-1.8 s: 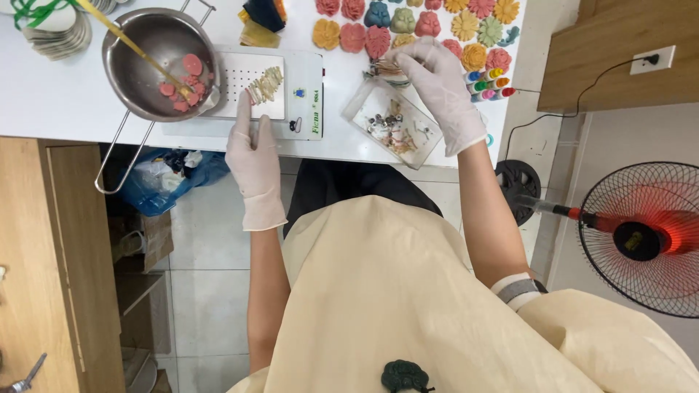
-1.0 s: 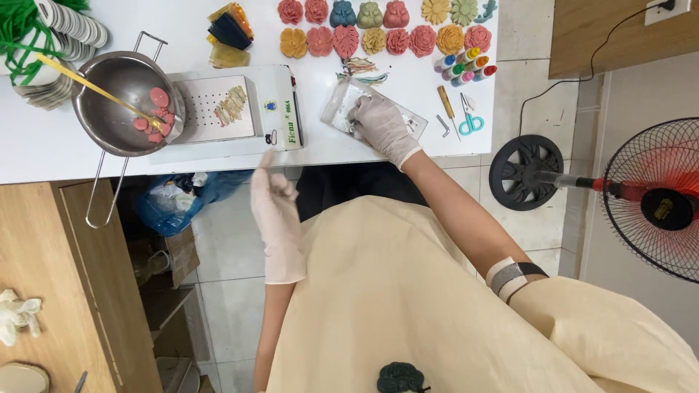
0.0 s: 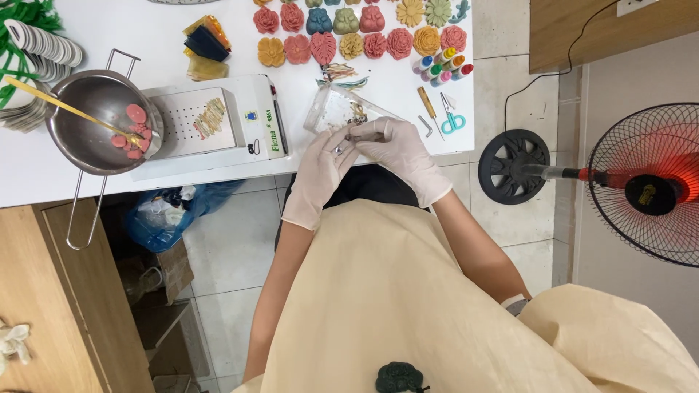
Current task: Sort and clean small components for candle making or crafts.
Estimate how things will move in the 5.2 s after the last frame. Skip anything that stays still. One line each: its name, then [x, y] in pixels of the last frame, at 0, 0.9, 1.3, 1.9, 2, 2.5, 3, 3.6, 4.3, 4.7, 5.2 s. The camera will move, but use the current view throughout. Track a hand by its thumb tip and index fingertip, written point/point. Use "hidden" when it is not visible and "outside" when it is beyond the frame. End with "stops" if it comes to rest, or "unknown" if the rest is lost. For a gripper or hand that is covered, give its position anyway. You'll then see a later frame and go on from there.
bunch of small metal wick tabs: [336, 151] [311, 165] [317, 159] [312, 161] [305, 166] [311, 169] [320, 163] [328, 157] [325, 166] [327, 167] [339, 165]
left hand: [323, 134]/[346, 127] [295, 154]/[316, 150] [302, 146]/[325, 141] [299, 148]/[322, 141] [293, 154]/[315, 146] [298, 157]/[319, 150] [307, 150]/[328, 145] [316, 142]/[335, 138] [315, 150]/[331, 146] [316, 152]/[332, 149] [330, 148]/[342, 143]
right hand: [359, 146]/[353, 133] [342, 138]/[341, 130] [346, 129]/[345, 125] [352, 128]/[349, 122] [348, 134]/[345, 128] [338, 136]/[344, 130] [353, 123]/[349, 117] [361, 134]/[355, 122] [343, 132]/[340, 126] [341, 120]/[347, 116] [349, 157]/[346, 146]

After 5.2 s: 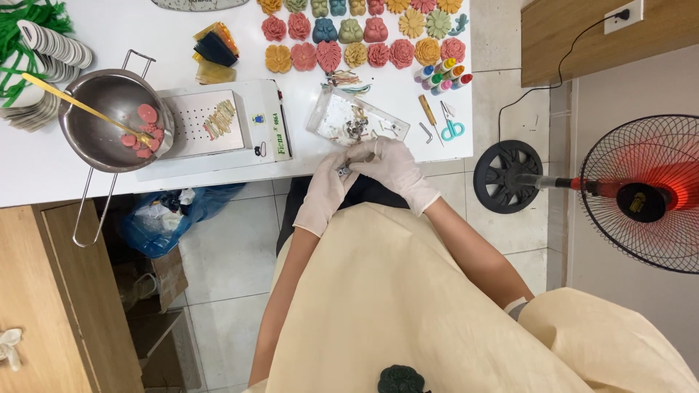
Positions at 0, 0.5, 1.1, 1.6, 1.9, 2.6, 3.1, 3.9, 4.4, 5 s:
right hand: [355, 163]/[352, 153] [350, 129]/[351, 123] [362, 149]/[363, 145] [356, 164]/[352, 155] [372, 132]/[368, 127] [358, 132]/[358, 126] [359, 155]/[357, 147] [358, 173]/[350, 158] [373, 139]/[371, 133] [363, 139]/[366, 134]

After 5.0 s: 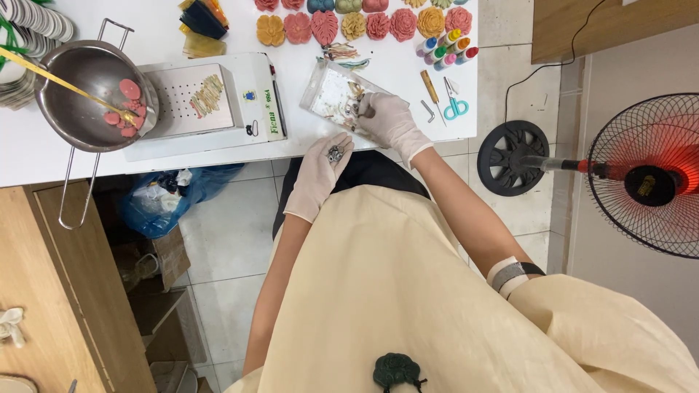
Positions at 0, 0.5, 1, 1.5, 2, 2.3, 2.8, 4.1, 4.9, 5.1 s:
left hand: [323, 138]/[341, 136] [326, 139]/[345, 137] [327, 138]/[346, 136] [332, 135]/[346, 131] [327, 137]/[346, 133] [325, 138]/[342, 136] [324, 138]/[342, 136] [328, 139]/[342, 135] [337, 138]/[350, 132] [338, 137]/[351, 131]
right hand: [361, 121]/[364, 115] [377, 110]/[379, 102] [379, 109]/[379, 102] [364, 141]/[352, 131] [369, 116]/[369, 106] [351, 111]/[352, 103] [362, 108]/[365, 103] [360, 102]/[361, 95] [363, 145]/[363, 141] [362, 150]/[364, 146]

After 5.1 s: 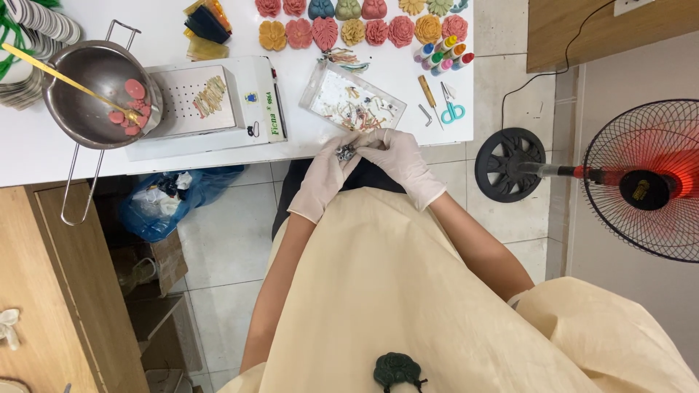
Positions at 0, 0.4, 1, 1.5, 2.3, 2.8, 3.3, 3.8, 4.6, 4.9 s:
right hand: [362, 151]/[364, 147] [370, 140]/[370, 135] [369, 101]/[373, 100] [364, 144]/[364, 141] [359, 118]/[365, 117] [369, 118]/[369, 114] [360, 146]/[361, 140] [361, 113]/[363, 110] [359, 153]/[357, 148] [374, 127]/[373, 122]

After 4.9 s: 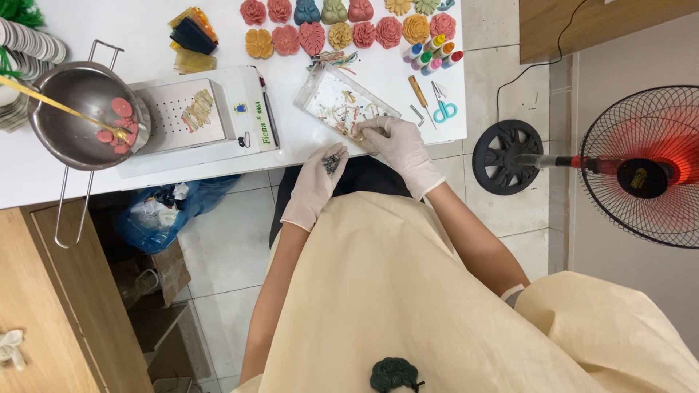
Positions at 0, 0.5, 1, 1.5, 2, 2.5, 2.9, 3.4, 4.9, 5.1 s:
left hand: [324, 149]/[334, 146] [322, 149]/[333, 146] [324, 147]/[333, 146] [321, 149]/[335, 147] [321, 148]/[338, 145] [324, 147]/[340, 145] [321, 150]/[334, 148] [322, 148]/[335, 147] [340, 151]/[341, 146] [342, 151]/[342, 147]
right hand: [364, 135]/[363, 129] [349, 109]/[357, 104] [347, 104]/[355, 94] [327, 118]/[343, 112] [355, 104]/[360, 104] [357, 138]/[354, 135] [350, 132]/[345, 120] [366, 116]/[369, 111] [352, 159]/[346, 145] [351, 160]/[347, 148]

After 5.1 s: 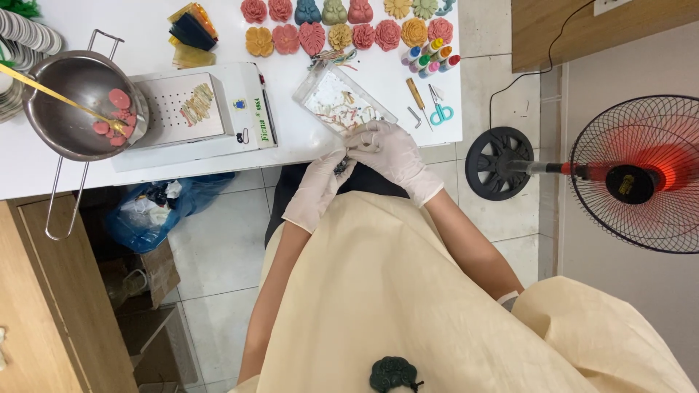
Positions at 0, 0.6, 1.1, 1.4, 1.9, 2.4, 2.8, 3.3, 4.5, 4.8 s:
bunch of small metal wick tabs: [342, 166] [344, 167] [324, 164] [299, 167] [287, 171] [285, 171] [283, 169] [299, 167] [332, 166] hidden
short wick piece with metal tab: hidden hidden hidden hidden hidden [154, 98] [185, 53] [375, 69] [350, 131] [355, 160]
left hand: [341, 150]/[341, 145] [344, 151]/[348, 151] [320, 147]/[326, 145] [289, 149]/[299, 146] [273, 157]/[286, 151] [270, 157]/[286, 151] [267, 156]/[284, 150] [288, 153]/[300, 150] [328, 143]/[341, 149] [347, 161]/[350, 164]
right hand: [351, 157]/[348, 145] [358, 152]/[360, 147] [337, 147]/[337, 141] [278, 122]/[278, 114] [160, 129]/[161, 120] [164, 117]/[153, 109] [169, 74]/[178, 66] [356, 73]/[356, 72] [353, 138]/[354, 132] [357, 164]/[360, 159]

